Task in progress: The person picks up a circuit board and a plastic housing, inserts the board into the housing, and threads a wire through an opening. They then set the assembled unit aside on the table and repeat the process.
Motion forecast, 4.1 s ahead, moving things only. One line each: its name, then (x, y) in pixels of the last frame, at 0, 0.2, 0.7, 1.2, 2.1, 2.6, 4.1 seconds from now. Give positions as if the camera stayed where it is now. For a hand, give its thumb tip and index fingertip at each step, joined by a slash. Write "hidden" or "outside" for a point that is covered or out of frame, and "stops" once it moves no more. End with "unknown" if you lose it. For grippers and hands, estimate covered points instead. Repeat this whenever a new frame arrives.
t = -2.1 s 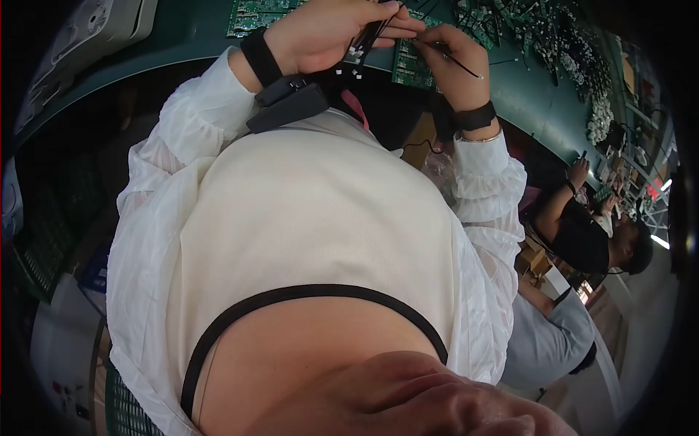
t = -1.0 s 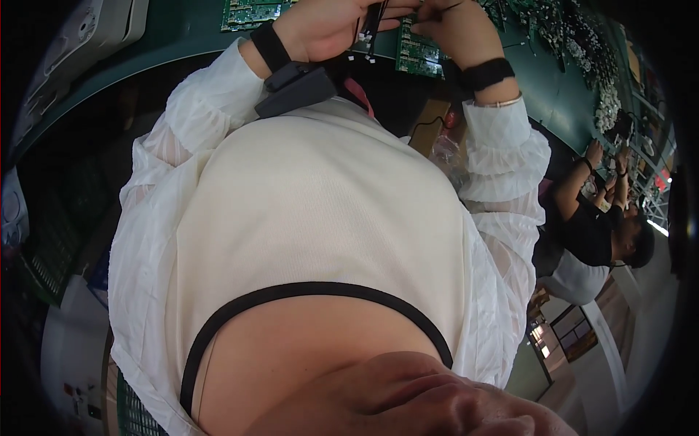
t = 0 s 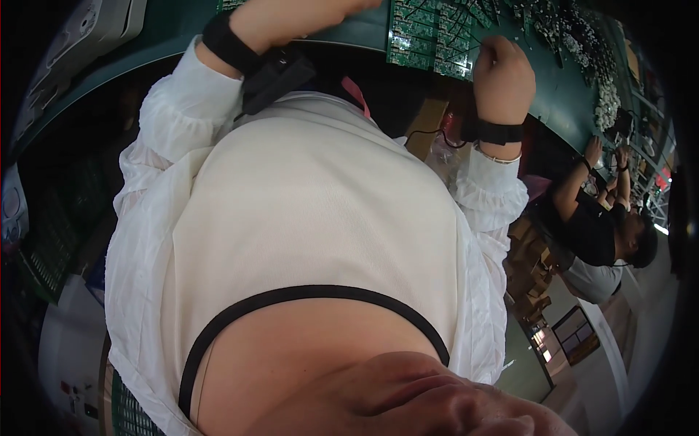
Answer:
bundle of black wires: (338, 22) (326, 29) (368, 18) (373, 25) (389, 32) hidden hidden
black wire with white connector: (476, 41) (443, 22) (444, 70) (432, 61) hidden hidden hidden
left hand: outside outside outside outside/(397, 3) outside/(415, 1) (431, 9)/(432, 13) (377, 18)/(376, 15)
right hand: (486, 47)/(487, 40) (441, 42)/(444, 34) (416, 46)/(416, 38) (409, 43)/(408, 37) (396, 62)/(406, 54) (478, 67)/(479, 61) (401, 47)/(404, 40)

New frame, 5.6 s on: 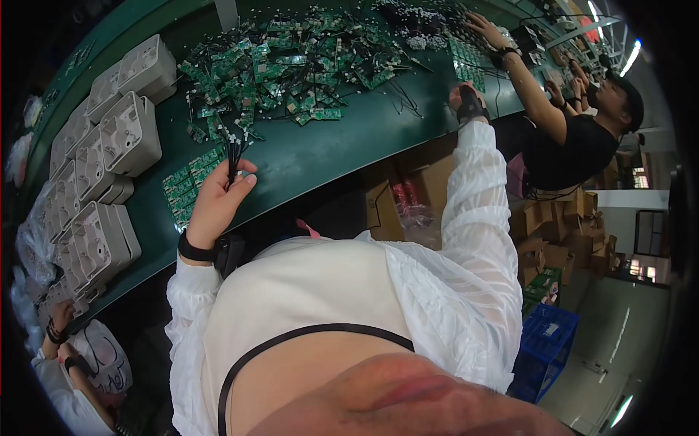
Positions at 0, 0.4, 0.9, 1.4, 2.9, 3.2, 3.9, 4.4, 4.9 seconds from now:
bundle of black wires: (234, 158) (211, 160) (247, 156) (238, 147) hidden hidden hidden hidden hidden
green circuit board panel: (467, 65) (471, 57) (451, 71) hidden hidden hidden hidden hidden hidden
green circuit board panel: (191, 185) (191, 185) (191, 185) (191, 185) (201, 186) (213, 185) (427, 10) (406, 18) (406, 18)
gray plastic housing: (96, 240) (96, 240) (96, 240) (96, 240) (96, 240) (96, 240) (96, 240) (97, 244) (118, 230)
left hand: (252, 176)/(255, 171) (221, 159)/(247, 167) (228, 133)/(262, 117) (250, 163)/(252, 132) (216, 222)/(194, 190) (227, 225)/(198, 190) (114, 261)/(86, 265) (124, 254)/(109, 253) (152, 258)/(143, 257)
right hand: (470, 80)/(465, 81) (474, 65)/(468, 66) (306, 148)/(296, 126) (265, 170)/(271, 169) (239, 168)/(243, 168) (227, 175)/(225, 176) (438, 22)/(445, 26) (429, 32)/(431, 25) (311, 97)/(312, 90)

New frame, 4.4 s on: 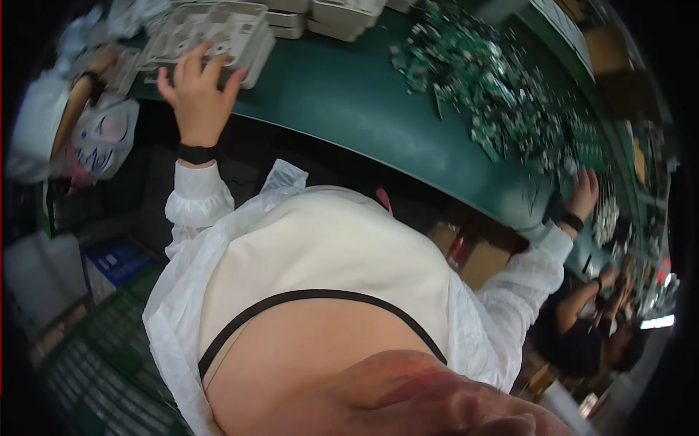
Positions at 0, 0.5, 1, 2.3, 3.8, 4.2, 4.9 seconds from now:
gray plastic housing: (224, 38) (269, 48) (388, 116) (376, 110) (382, 129) (383, 129) (485, 180)
small circuit board with wire: hidden (483, 130) (485, 134) (441, 120) (384, 162) (383, 160) (470, 207)
left hand: (236, 71)/(223, 57) (264, 101)/(261, 91) (354, 148)/(359, 141) (358, 155)/(360, 85) (360, 154)/(362, 94) (365, 155)/(366, 97) (243, 77)/(224, 59)
right hand: (582, 169)/(587, 165) (487, 127)/(490, 122) (492, 144)/(490, 141) (386, 123)/(388, 117) (391, 171)/(391, 167) (388, 163)/(390, 156) (478, 211)/(479, 203)

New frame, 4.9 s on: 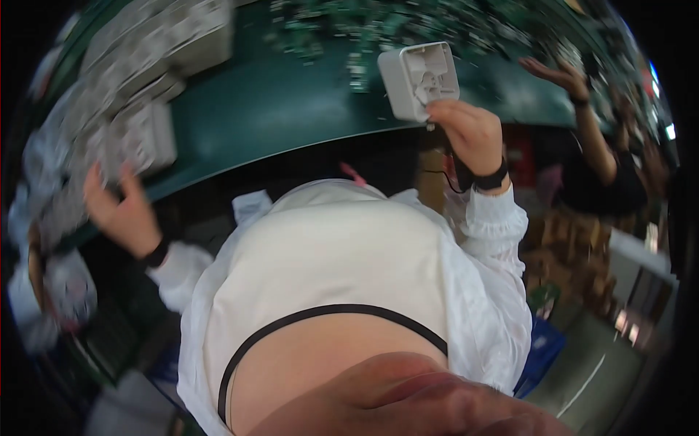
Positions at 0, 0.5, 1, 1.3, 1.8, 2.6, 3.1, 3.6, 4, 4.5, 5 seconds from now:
gray plastic housing: (421, 80) (542, 103) (548, 93) stops
gray plastic housing: (96, 153) (98, 152) (138, 108) (277, 109) (291, 104) (294, 113) (300, 115) (303, 118) (303, 118) (302, 117) (293, 123)
small circuit board with wire: (430, 121) (540, 123) hidden hidden hidden hidden hidden hidden hidden hidden hidden
small circuit board with wire: hidden hidden hidden hidden (399, 100) (358, 83) (351, 92) (353, 93) (342, 93) (352, 79) (340, 113)
left hand: (131, 161)/(107, 159) (107, 169)/(96, 169) (146, 162)/(143, 157) (263, 155)/(263, 148) (291, 149)/(289, 133) (301, 138)/(263, 92) (310, 152)/(268, 92) (312, 155)/(272, 91) (313, 154)/(273, 92) (311, 153)/(273, 92) (312, 152)/(263, 99)
right hand: (441, 120)/(436, 111) (542, 120)/(542, 116) (547, 102)/(545, 98) (445, 100)/(447, 95) (405, 89)/(401, 90) (332, 114)/(327, 109) (323, 125)/(317, 119) (319, 129)/(317, 120) (338, 106)/(341, 93) (344, 100)/(346, 88) (338, 119)/(338, 100)

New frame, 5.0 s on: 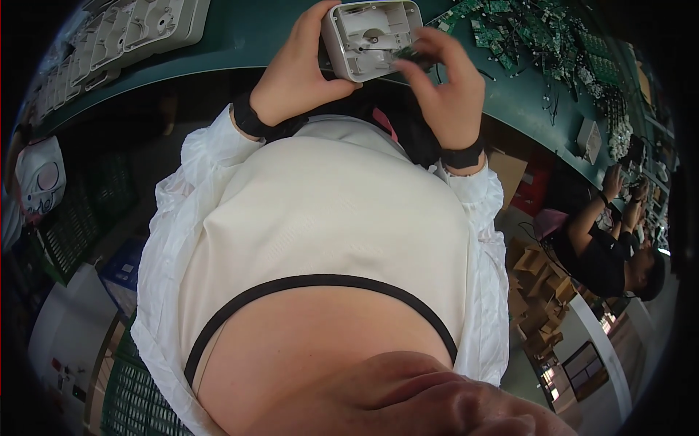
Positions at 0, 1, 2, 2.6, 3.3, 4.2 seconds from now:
gray plastic housing: (372, 39) (381, 37) (573, 123) (584, 128) stops
gray plastic housing: (173, 20) (173, 20) (179, 6) (347, 13) (363, 29) (390, 42)
small circuit board with wire: (411, 54) (374, 82) (566, 142) hidden hidden hidden
small circuit board with wire: hidden hidden (436, 36) (436, 36) (484, 71) (472, 60)
left hand: (359, 80)/(335, 2) (356, 79)/(341, 3) (181, 38)/(165, 40) (313, 60)/(309, 52) (328, 67)/(326, 21) (372, 96)/(351, 6)
right hand: (405, 59)/(416, 40) (387, 76)/(382, 65) (569, 143)/(570, 137) (587, 140)/(589, 134) (473, 67)/(469, 63) (395, 57)/(393, 49)

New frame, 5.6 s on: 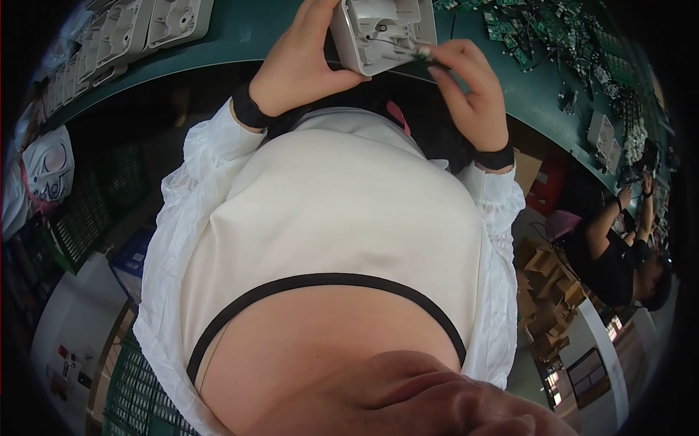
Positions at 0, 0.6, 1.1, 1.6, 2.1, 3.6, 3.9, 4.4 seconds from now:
gray plastic housing: (384, 31) (381, 35) (371, 26) (451, 47) (588, 121) (600, 130) stops
gray plastic housing: (179, 20) (179, 20) (179, 20) (179, 20) (188, 1) outside stops
small circuit board with wire: (424, 53) (389, 80) (376, 77) (439, 101) (577, 148) hidden hidden hidden
left hand: (370, 71)/outside (361, 74)/outside (363, 76)/outside (294, 32)/outside (205, 18)/(186, 14) (269, 29)/(261, 24) stops
right hand: (437, 73)/(424, 47) (409, 85)/(393, 67) (384, 70)/(378, 53) (462, 102)/(459, 90) (582, 144)/(585, 139) (591, 123)/(591, 125) (596, 129)/(590, 128) (577, 123)/(572, 121)

